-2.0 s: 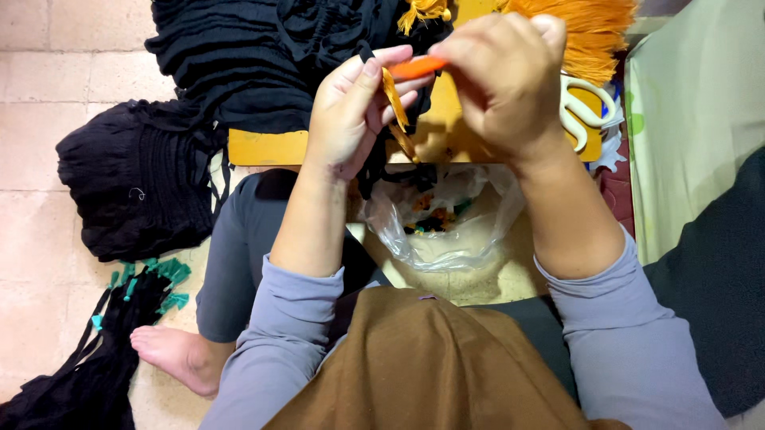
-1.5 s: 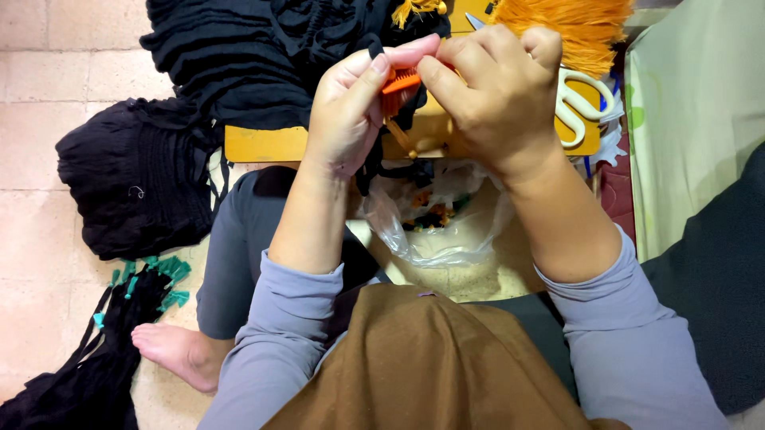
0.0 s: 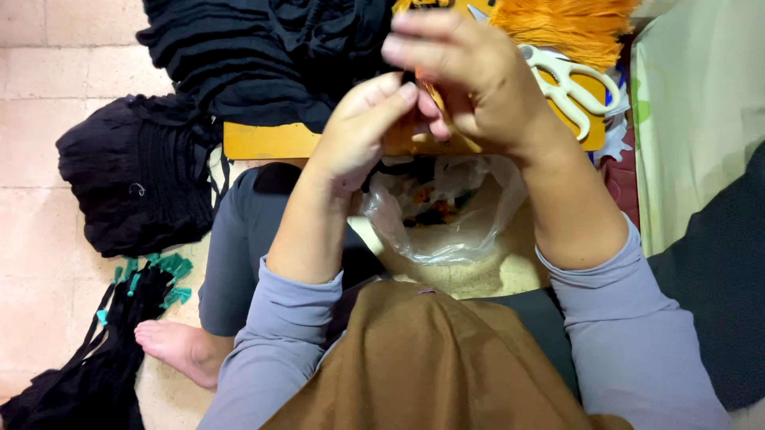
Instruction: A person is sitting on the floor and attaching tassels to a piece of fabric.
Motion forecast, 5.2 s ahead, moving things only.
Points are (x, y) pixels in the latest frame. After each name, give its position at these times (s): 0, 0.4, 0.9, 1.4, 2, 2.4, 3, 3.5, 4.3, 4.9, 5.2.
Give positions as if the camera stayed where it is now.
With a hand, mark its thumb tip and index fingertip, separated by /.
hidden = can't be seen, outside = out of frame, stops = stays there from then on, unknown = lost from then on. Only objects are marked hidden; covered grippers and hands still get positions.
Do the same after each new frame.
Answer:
orange tassel on a black strap: (426, 93) (420, 102) (430, 87) (439, 102) (444, 102) (449, 100) (451, 101) (451, 108) (424, 66) (457, 98) (473, 124)
left hand: (415, 91)/(428, 111) (392, 61)/(436, 105) (422, 86)/(430, 116) (430, 102)/(443, 111) (436, 96)/(433, 116) (440, 90)/(438, 118) (444, 93)/(444, 118) (445, 97)/(447, 118) (417, 68)/(419, 84) (446, 105)/(443, 118) (463, 128)/(452, 140)
right hand: (420, 99)/(391, 52) (428, 80)/(418, 64) (455, 55)/(430, 60) (436, 95)/(436, 93) (464, 104)/(446, 58) (454, 96)/(459, 95) (453, 98)/(447, 93) (456, 98)/(452, 102) (465, 102)/(472, 93) (470, 97)/(467, 103) (472, 82)/(470, 93)

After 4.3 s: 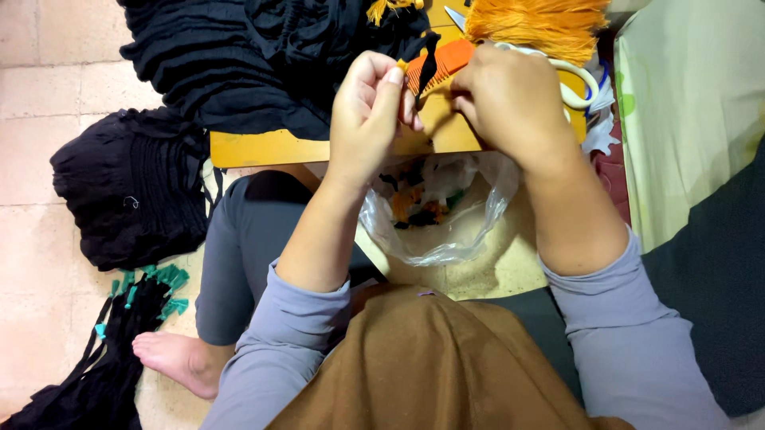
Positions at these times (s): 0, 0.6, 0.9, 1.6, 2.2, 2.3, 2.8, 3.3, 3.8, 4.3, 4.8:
orange tassel on a black strap: (404, 67) (437, 97) (455, 123) (421, 93) (408, 81) (407, 76) (433, 106) (414, 88) (406, 80) (419, 94) (411, 82)
left hand: (397, 69)/(400, 85) (428, 104)/(426, 117) (446, 127)/(435, 139) (409, 91)/(409, 108) (397, 80)/(399, 96) (395, 77)/(394, 95) (421, 112)/(414, 121) (409, 85)/(408, 99) (397, 81)/(400, 92) (410, 97)/(405, 104) (404, 78)/(404, 96)
right hand: (451, 101)/(457, 91) (447, 96)/(446, 102) (449, 81)/(448, 92) (469, 43)/(459, 29) (402, 101)/(420, 90) (406, 99)/(412, 95) (443, 89)/(436, 90) (441, 77)/(426, 72) (408, 100)/(420, 92) (438, 92)/(441, 93) (455, 60)/(431, 45)

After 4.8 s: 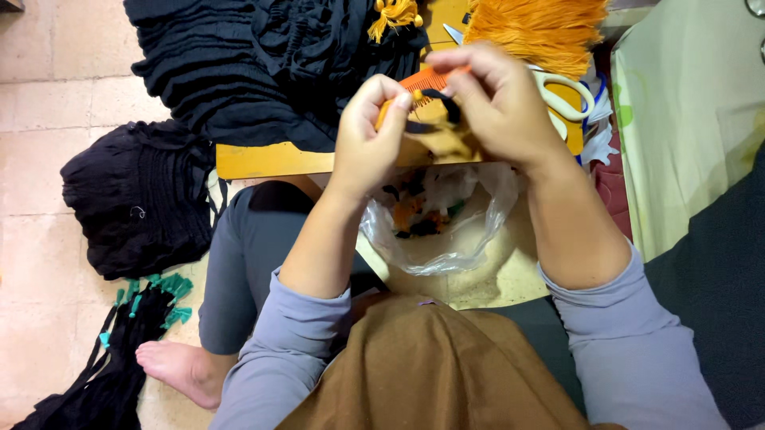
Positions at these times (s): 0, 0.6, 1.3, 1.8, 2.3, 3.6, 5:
orange tassel on a black strap: (411, 97) (400, 90) (417, 81) (423, 90) (413, 95) (421, 109) (420, 115)
left hand: (404, 94)/(404, 110) (396, 87)/(401, 102) (399, 107)/(384, 93) (417, 96)/(413, 98) (399, 94)/(393, 108) (420, 96)/(413, 107) (415, 104)/(409, 113)
right hand: (454, 76)/(430, 61) (414, 99)/(414, 100) (449, 74)/(447, 76) (440, 83)/(439, 83) (435, 86)/(428, 88) (428, 98)/(436, 99) (424, 97)/(427, 103)

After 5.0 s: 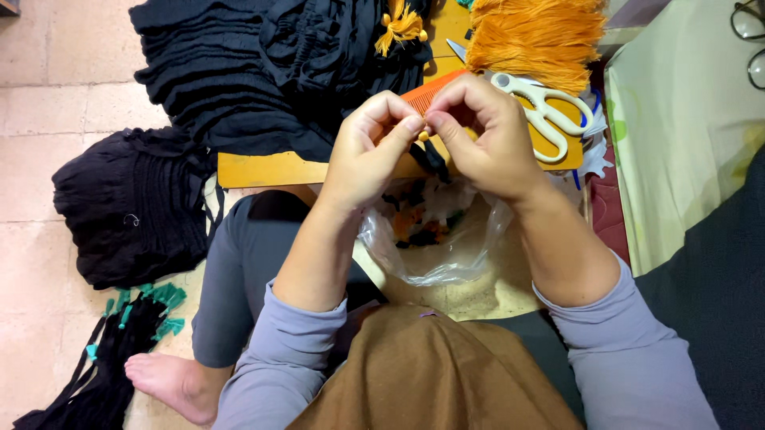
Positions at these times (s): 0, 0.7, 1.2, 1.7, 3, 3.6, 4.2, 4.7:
orange tassel on a black strap: (426, 129) (425, 120) (428, 133) (427, 126) (422, 105) (432, 88) (438, 98) (366, 20)
left hand: (421, 118)/(415, 127) (400, 107)/(400, 124) (424, 129)/(427, 120) (423, 115)/(426, 118) (401, 96)/(404, 110) (418, 111)/(397, 87) (407, 112)/(391, 88) (351, 24)/(346, 13)
right hand: (430, 112)/(433, 118) (445, 104)/(448, 113) (426, 119)/(429, 119) (428, 115)/(443, 116) (441, 95)/(446, 105) (431, 107)/(438, 106) (425, 99)/(428, 49) (397, 120)/(408, 129)

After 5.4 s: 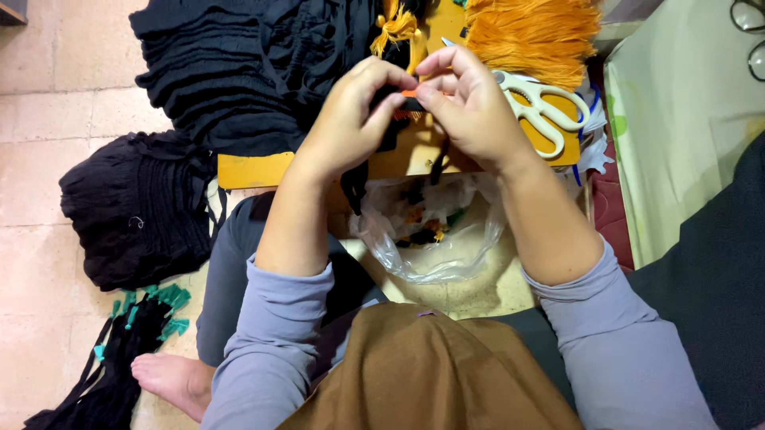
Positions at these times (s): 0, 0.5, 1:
orange tassel on a black strap: (416, 57) (302, 14) (420, 57)
left hand: (398, 98)/(409, 91) (286, 42)/(298, 34) (399, 87)/(402, 80)
right hand: (418, 90)/(422, 74) (458, 68)/(435, 54) (419, 106)/(427, 94)

